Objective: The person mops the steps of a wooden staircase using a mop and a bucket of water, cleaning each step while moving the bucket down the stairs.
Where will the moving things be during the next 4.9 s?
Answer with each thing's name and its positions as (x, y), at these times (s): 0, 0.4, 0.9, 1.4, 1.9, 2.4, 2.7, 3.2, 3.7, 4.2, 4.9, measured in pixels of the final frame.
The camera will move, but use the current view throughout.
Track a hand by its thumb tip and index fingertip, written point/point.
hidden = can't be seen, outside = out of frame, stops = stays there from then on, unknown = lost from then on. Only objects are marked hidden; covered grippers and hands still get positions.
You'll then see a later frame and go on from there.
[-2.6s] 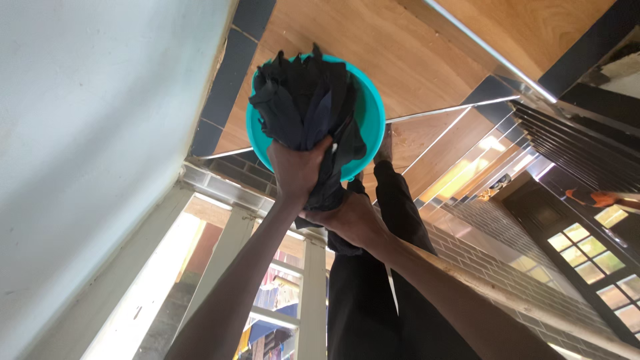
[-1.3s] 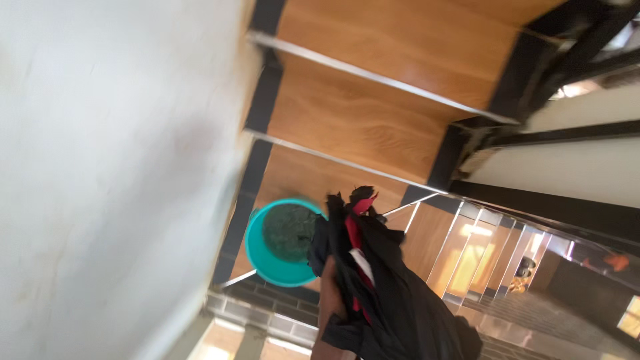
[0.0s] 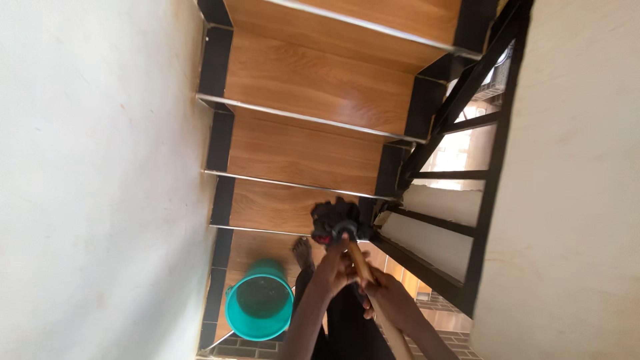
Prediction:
black and red rag mop with wooden handle: (342, 228) (345, 108) outside outside outside outside outside outside outside outside outside
left hand: (343, 237)/(357, 246) (347, 124)/(364, 142) outside outside outside outside outside outside outside outside outside
right hand: (365, 287)/(360, 277) (386, 186)/(366, 174) outside outside outside outside outside outside outside outside outside

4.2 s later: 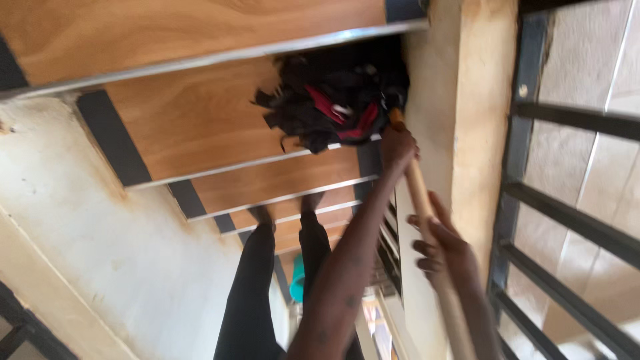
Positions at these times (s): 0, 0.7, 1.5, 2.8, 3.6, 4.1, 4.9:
black and red rag mop with wooden handle: (385, 100) (214, 123) (264, 105) (140, 168) (373, 126) (213, 149) outside
left hand: (408, 118)/(409, 135) (232, 146)/(244, 156) (284, 118)/(295, 125) (162, 184)/(183, 190) (389, 147)/(398, 169) (225, 170)/(245, 180) outside/(21, 135)
right hand: (438, 224)/(434, 194) (247, 243)/(252, 214) (311, 167)/(305, 177) (177, 227)/(166, 239) (393, 202)/(376, 203) (233, 224)/(222, 236) (6, 236)/(33, 271)

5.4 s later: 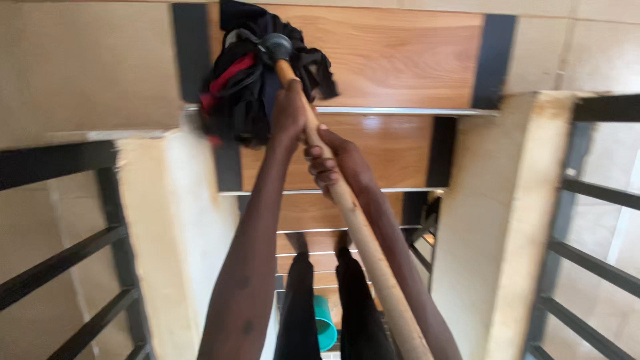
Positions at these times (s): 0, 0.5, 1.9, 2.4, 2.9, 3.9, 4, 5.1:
black and red rag mop with wooden handle: (276, 52) (482, 72) (279, 63) (508, 93) (419, 152) (253, 204) (270, 211) (392, 233)
left hand: (294, 77)/(305, 98) (485, 114)/(475, 114) (290, 109)/(306, 121) (504, 129)/(491, 145) (423, 191)/(418, 203) (272, 231)/(278, 232) (292, 246)/(304, 253) (399, 259)/(395, 265)
right hand: (320, 126)/(308, 140) (536, 143)/(519, 157) (322, 155)/(313, 174) (524, 191)/(507, 194) (434, 236)/(423, 242) (286, 266)/(282, 281) (308, 279)/(303, 291) (410, 306)/(406, 300)

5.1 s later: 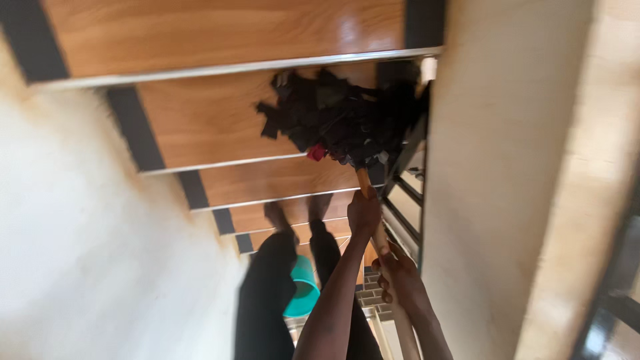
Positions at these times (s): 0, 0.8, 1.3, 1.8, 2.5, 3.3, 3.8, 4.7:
black and red rag mop with wooden handle: (355, 145) (117, 144) (306, 103) (348, 96) (114, 144) (375, 105) (197, 126) (269, 185)
left hand: (371, 188)/(368, 198) (162, 169)/(175, 170) (344, 151)/(335, 137) (366, 127)/(363, 136) (165, 182)/(172, 182) (396, 151)/(387, 150) (244, 165)/(246, 162) (304, 222)/(298, 216)
right hand: (385, 250)/(381, 244) (160, 208)/(167, 222) (331, 191)/(329, 190) (371, 191)/(360, 211) (162, 225)/(171, 247) (396, 223)/(387, 236) (234, 241)/(238, 258) (292, 259)/(291, 272)

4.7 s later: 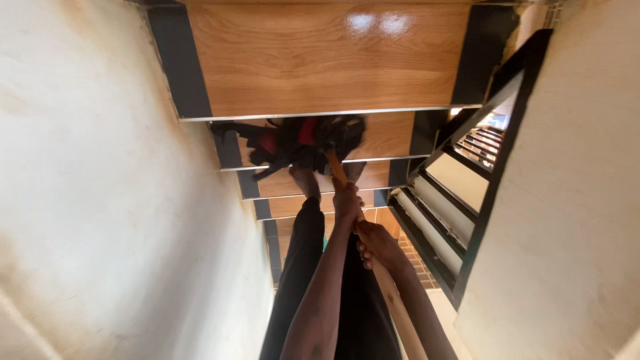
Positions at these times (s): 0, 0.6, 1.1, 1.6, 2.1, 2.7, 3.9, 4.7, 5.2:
black and red rag mop with wooden handle: (322, 143) (397, 138) (235, 152) (249, 154) (395, 147) (400, 171) (250, 192) (373, 184) (358, 186)
left hand: (352, 187)/(343, 180) (418, 187)/(399, 175) (267, 195)/(261, 189) (283, 184)/(268, 180) (404, 183)/(388, 169) (415, 223)/(402, 206) (273, 214)/(266, 207) (386, 214)/(373, 203) (372, 217)/(358, 206)
right hand: (356, 224)/(352, 237) (419, 219)/(407, 229) (265, 228)/(269, 241) (305, 221)/(304, 234) (426, 231)/(415, 237) (426, 260)/(415, 268) (283, 240)/(284, 251) (390, 246)/(390, 255) (378, 243)/(373, 250)

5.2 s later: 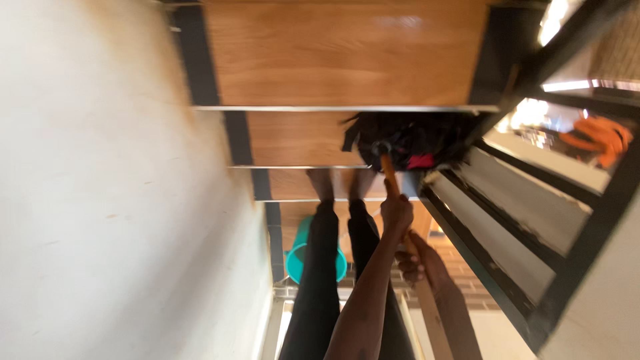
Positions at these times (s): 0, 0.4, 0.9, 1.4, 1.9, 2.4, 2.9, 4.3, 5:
black and red rag mop with wooden handle: (385, 147) (240, 146) (311, 147) (434, 151) (341, 145) (226, 155) (241, 156) (388, 208) (265, 201)
left hand: (402, 196)/(382, 181) (272, 177)/(261, 172) (335, 187)/(332, 184) (447, 199)/(447, 201) (362, 189)/(362, 185) (260, 189)/(263, 190) (279, 185)/(278, 188) (411, 239)/(404, 240) (292, 214)/(298, 220)
right hand: (411, 231)/(402, 240) (276, 207)/(270, 222) (350, 227)/(340, 237) (462, 246)/(450, 252) (365, 225)/(359, 243) (257, 226)/(259, 242) (291, 225)/(292, 239) (416, 283)/(415, 299) (298, 253)/(300, 258)

